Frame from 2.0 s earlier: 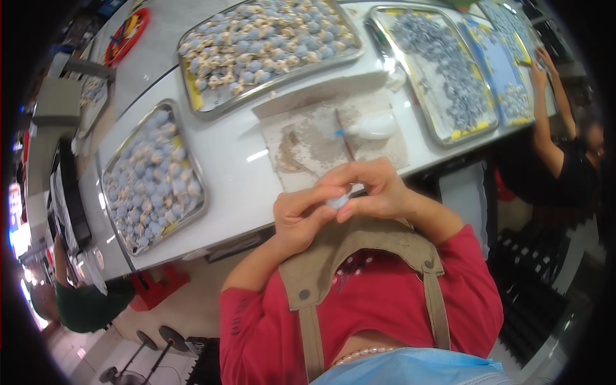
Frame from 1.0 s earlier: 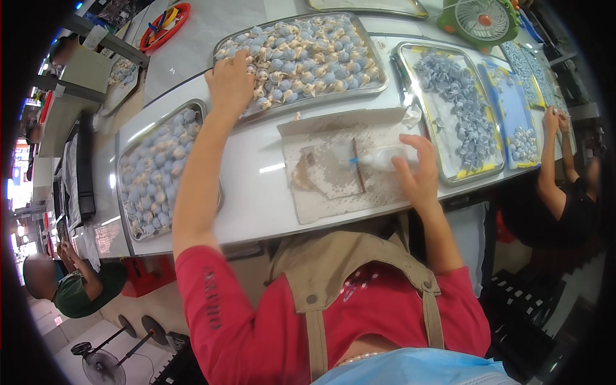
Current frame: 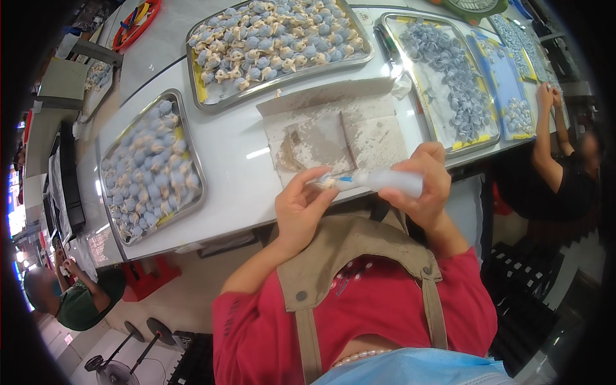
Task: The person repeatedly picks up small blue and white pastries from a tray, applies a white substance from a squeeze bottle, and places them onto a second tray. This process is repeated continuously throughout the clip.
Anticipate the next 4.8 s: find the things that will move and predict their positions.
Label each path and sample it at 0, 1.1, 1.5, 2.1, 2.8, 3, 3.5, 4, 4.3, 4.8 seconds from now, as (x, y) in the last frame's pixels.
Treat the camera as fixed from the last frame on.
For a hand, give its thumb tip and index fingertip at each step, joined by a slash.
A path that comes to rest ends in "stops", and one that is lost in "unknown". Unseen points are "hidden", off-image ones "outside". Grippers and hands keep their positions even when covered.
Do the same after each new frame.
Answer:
white squeeze bottle with blue nozzle: (393, 182) (388, 178) (382, 135) (377, 127) stops
small blue and cream figure: (326, 182) (325, 182) (319, 192) (346, 183) (337, 176) (335, 175) (351, 185) (350, 200) (343, 198) (160, 149)
small blue shell piece: hidden hidden hidden hidden (343, 174) (338, 175) (353, 185) (350, 201) (344, 199) (160, 149)
left hand: (333, 193)/(326, 170) (326, 190)/(322, 170) (310, 202)/(315, 175) (342, 190)/(344, 169) (334, 181)/(338, 163) (337, 185)/(336, 162) (348, 196)/(351, 171) (345, 208)/(351, 191) (336, 208)/(342, 191) (167, 145)/(161, 137)
right hand: (377, 190)/(397, 168) (376, 185)/(393, 167) (383, 134)/(388, 129) (431, 99)/(427, 84) (344, 193)/(351, 174) (352, 187)/(353, 177) (357, 200)/(350, 159) (351, 220)/(338, 183) (338, 214)/(325, 184) (389, 125)/(388, 115)

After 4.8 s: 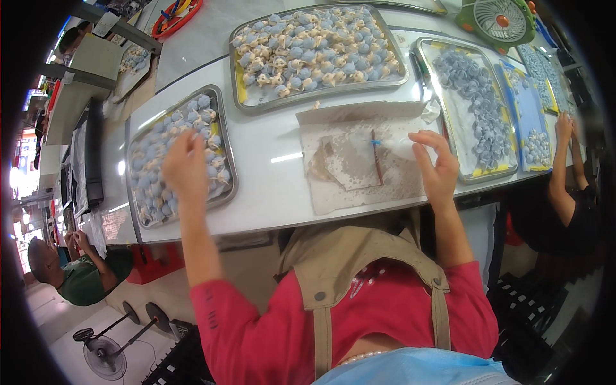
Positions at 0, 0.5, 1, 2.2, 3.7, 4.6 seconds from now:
white squeeze bottle with blue nozzle: (404, 145) (404, 148) (413, 168) (408, 199) (404, 147) (404, 147)
small blue and cream figure: hidden (261, 84) (344, 189) (346, 193) (366, 196) (360, 186)
left hand: (203, 138)/(197, 129) (261, 91)/(262, 73) (347, 195)/(346, 176) (352, 203)/(348, 182) (362, 204)/(365, 184) (355, 191)/(359, 173)
right hand: (417, 148)/(416, 138) (410, 155)/(416, 135) (410, 175)/(415, 163) (394, 206)/(411, 189) (476, 133)/(478, 123) (367, 200)/(375, 182)

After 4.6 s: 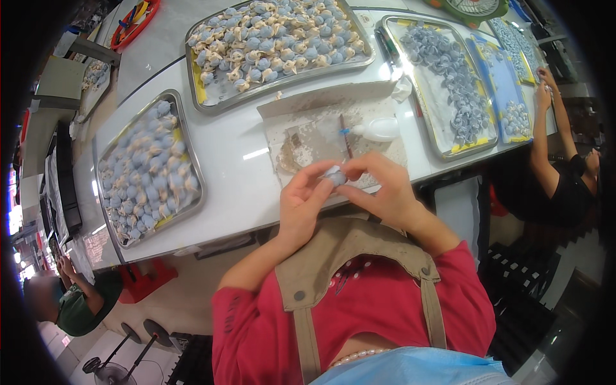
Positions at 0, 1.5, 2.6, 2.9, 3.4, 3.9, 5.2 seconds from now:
white squeeze bottle with blue nozzle: (377, 130) (377, 130) (377, 130) (376, 130) (393, 173) (379, 187) (377, 144)
small blue and cream figure: (333, 176) (342, 203) hidden hidden hidden hidden hidden
small blue and cream figure: hidden hidden hidden (268, 137) (318, 182) (320, 184) (320, 191)
small blue shell piece: (338, 178) (343, 204) hidden hidden hidden hidden hidden
left hand: (329, 182)/(331, 162) (342, 214)/(346, 195) (230, 72)/(221, 63) (265, 144)/(255, 121) (328, 192)/(319, 172) (328, 196)/(319, 176) (313, 204)/(313, 176)
right hand: (342, 189)/(348, 170) (347, 218)/(329, 185) (395, 137)/(392, 124) (382, 136)/(387, 117) (384, 179)/(397, 161) (367, 195)/(384, 174) (392, 137)/(396, 132)

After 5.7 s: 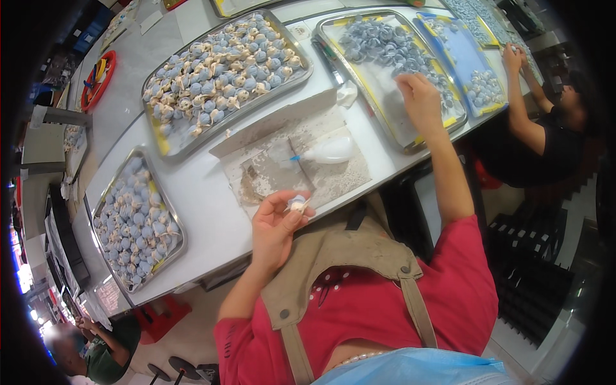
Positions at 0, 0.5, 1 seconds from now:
left hand: (299, 213)/(294, 191) (300, 205)/(287, 178) (300, 209)/(292, 187)
right hand: (400, 88)/(398, 83) (313, 194)/(306, 187) (314, 204)/(305, 198)

